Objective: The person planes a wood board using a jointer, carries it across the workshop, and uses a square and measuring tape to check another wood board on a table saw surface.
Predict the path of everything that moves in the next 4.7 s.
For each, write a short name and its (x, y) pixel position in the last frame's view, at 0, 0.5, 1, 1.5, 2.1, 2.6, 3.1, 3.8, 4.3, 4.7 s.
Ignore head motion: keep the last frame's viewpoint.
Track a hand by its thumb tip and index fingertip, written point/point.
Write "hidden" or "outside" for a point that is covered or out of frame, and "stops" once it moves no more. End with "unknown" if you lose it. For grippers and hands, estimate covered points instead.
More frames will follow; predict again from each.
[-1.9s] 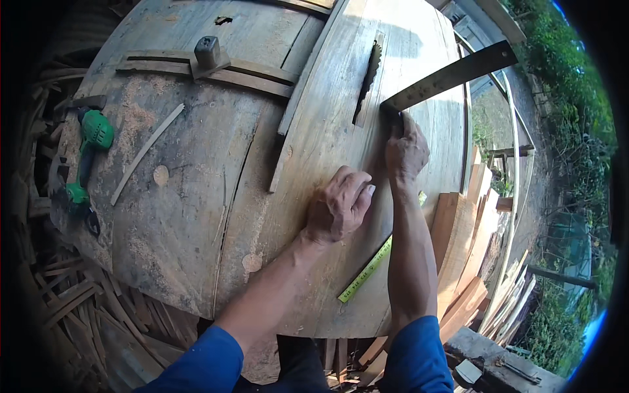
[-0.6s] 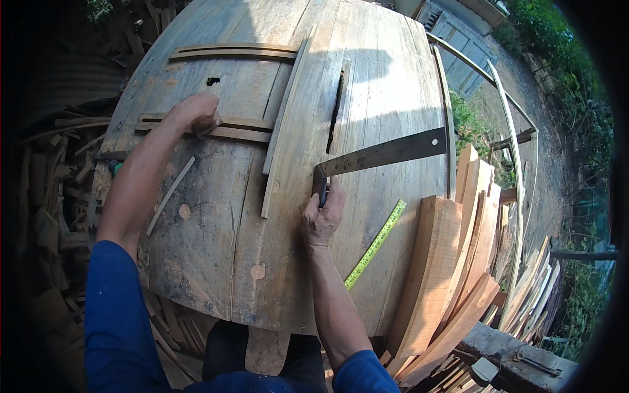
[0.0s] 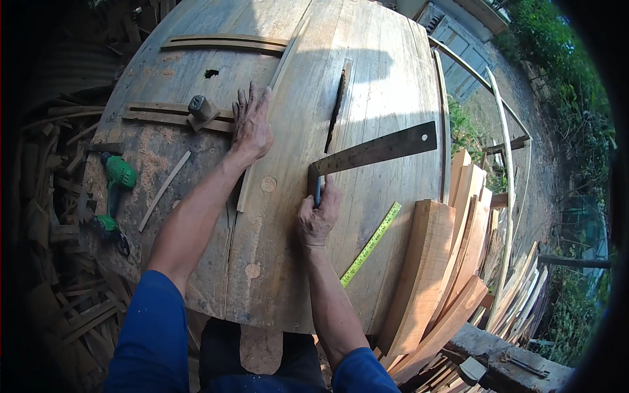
metal try square: (362, 154) (267, 72) (324, 83) (336, 95) (337, 94) (334, 104) (333, 104) (329, 101) (338, 90) (333, 89)
wooden saw fence with slotted arms: (268, 93) (228, 110) stops
left hand: (264, 125)/(264, 88) (284, 134)/(279, 121) (308, 92)/(314, 81) (320, 93)/(324, 88) (322, 97)/(327, 88) (321, 98)/(325, 89) (321, 96)/(324, 84) (324, 98)/(326, 85) (325, 99)/(328, 83) (320, 99)/(323, 86)
right hand: (314, 200)/(328, 174) (268, 176)/(284, 147) (305, 212)/(308, 193) (308, 216)/(310, 198) (306, 218)/(306, 200) (303, 218)/(304, 201) (304, 220)/(302, 201) (305, 221)/(303, 202) (303, 222)/(302, 203) (292, 267)/(293, 235)

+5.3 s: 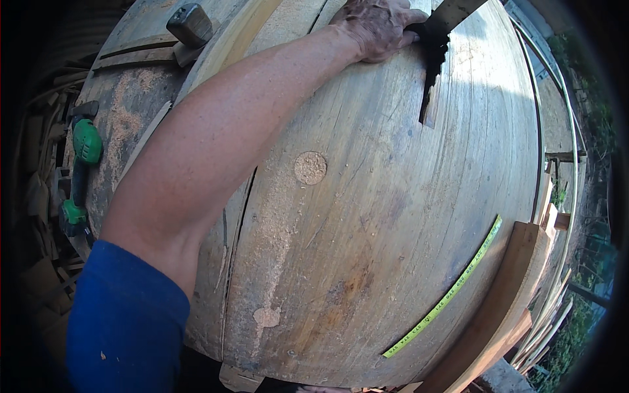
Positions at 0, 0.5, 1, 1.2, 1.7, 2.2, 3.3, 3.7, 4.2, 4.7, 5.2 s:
metal try square: (450, 14) outside (128, 208) (122, 208) (120, 213) stops
yellow measuring tape strip: (453, 292) (453, 292) (453, 292) (453, 292) (459, 264) (470, 155) (443, 96) (442, 97) (441, 99) (443, 93) (442, 87)
wooden saw fence with slotted arms: (236, 34) (236, 34) (236, 34) (236, 34) (265, 13) (360, 33) (335, 60) (333, 64) (326, 74) stops
left hand: (412, 37)/(415, 19) (301, 144)/(288, 105) (161, 285)/(149, 264) (160, 272)/(136, 238) (242, 118)/(223, 105) (333, 142)/(312, 125) (317, 143)/(293, 113) (314, 143)/(293, 120) (310, 142)/(294, 114) (311, 144)/(294, 117) (312, 140)/(291, 122)
right hand: outside/(308, 392) outside/(293, 392) (327, 238)/(342, 205) (412, 259)/(437, 237) (446, 273)/(456, 269) (471, 168)/(470, 157) (446, 104)/(441, 93) (443, 103)/(439, 92) (443, 103)/(442, 96) (449, 101)/(446, 94) (448, 93)/(443, 85)

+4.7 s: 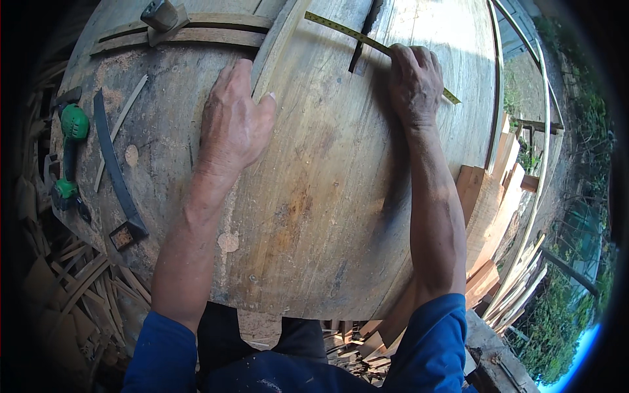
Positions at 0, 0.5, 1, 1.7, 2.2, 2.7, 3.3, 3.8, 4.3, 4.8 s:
yellow measuring tape strip: (385, 50) (384, 51) (384, 50) (390, 53) (390, 53) (385, 50) (386, 50) (387, 54) (389, 54) outside
blocky clamp knob: (159, 15) (159, 15) (159, 15) (159, 15) (166, 15) (166, 16) (168, 16) (171, 16) (173, 14) (162, 15)
left hand: (265, 95)/(252, 75) (265, 91)/(250, 79) (265, 92)/(250, 82) (262, 91)/(248, 83) outside outside/(166, 6) (170, 5)/(164, 19) (170, 7)/(169, 20) (178, 5)/(174, 3) (250, 45)/(252, 6)
right hand: (397, 58)/(393, 52) (396, 51)/(391, 44) (394, 51)/(391, 45) (395, 50)/(389, 41) (395, 53)/(391, 46) (396, 52)/(391, 45) (394, 52)/(390, 45) (394, 50)/(389, 41) (394, 51)/(389, 42) (421, 39)/(420, 34)

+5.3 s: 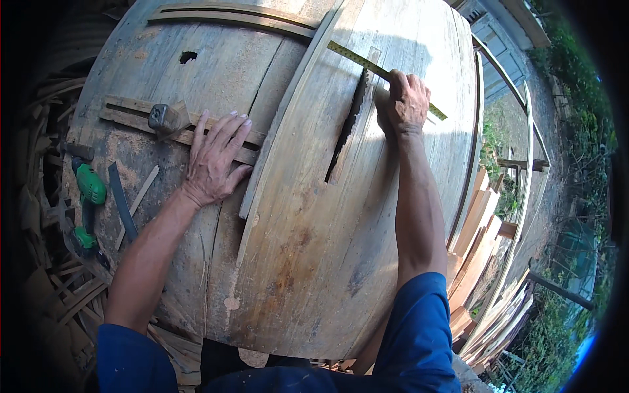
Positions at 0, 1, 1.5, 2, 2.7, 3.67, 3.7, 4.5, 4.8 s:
wooden saw fence with slotted arms: (285, 118) (285, 108) (285, 108) (284, 107) (284, 108) (288, 106) stops

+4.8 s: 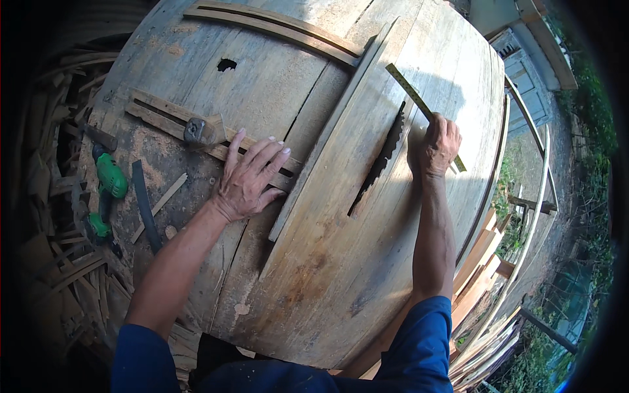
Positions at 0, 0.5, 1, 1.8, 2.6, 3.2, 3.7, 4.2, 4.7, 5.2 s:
yellow measuring tape strip: (428, 114) (247, 80) (248, 72) stops
wooden saw fence with slotted arms: (328, 138) (334, 129) (331, 139) (317, 145) stops
thick reddish wood board: hidden hidden hidden (404, 340) (368, 336) (312, 372) outside outside outside outside
left hand: (280, 192)/(289, 151) (300, 191)/(298, 155) (297, 190)/(301, 151) (262, 150)/(271, 119) (347, 347)/(350, 329) (284, 382)/(300, 379) outside outside outside outside
right hand: (433, 124)/(434, 117) (250, 81)/(248, 73) (192, 98)/(200, 127) (366, 358)/(402, 356) outside outside outside outside outside outside

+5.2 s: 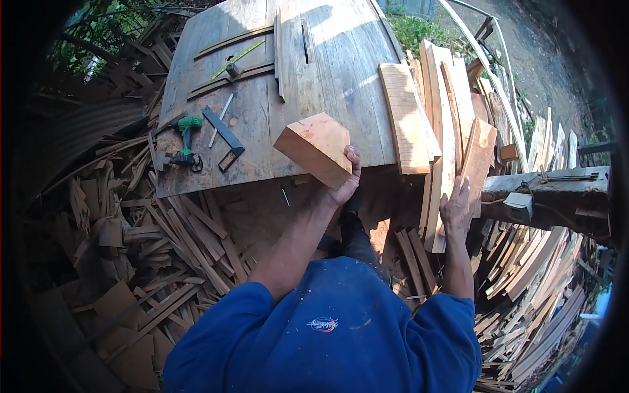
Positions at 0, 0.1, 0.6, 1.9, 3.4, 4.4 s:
thick reddish wood board: (317, 149) (322, 150) (351, 165) (322, 131) (299, 102) (296, 92)
left hand: (324, 143)/(339, 140) (328, 144)/(343, 141) (345, 159)/(361, 152) (312, 174)/(299, 163) (300, 158)/(302, 125) (298, 147)/(299, 114)
right hand: (446, 197)/(460, 178) (448, 197)/(461, 177) (350, 174)/(362, 149) (325, 129)/(328, 125) (303, 103)/(315, 92) (302, 92)/(314, 83)

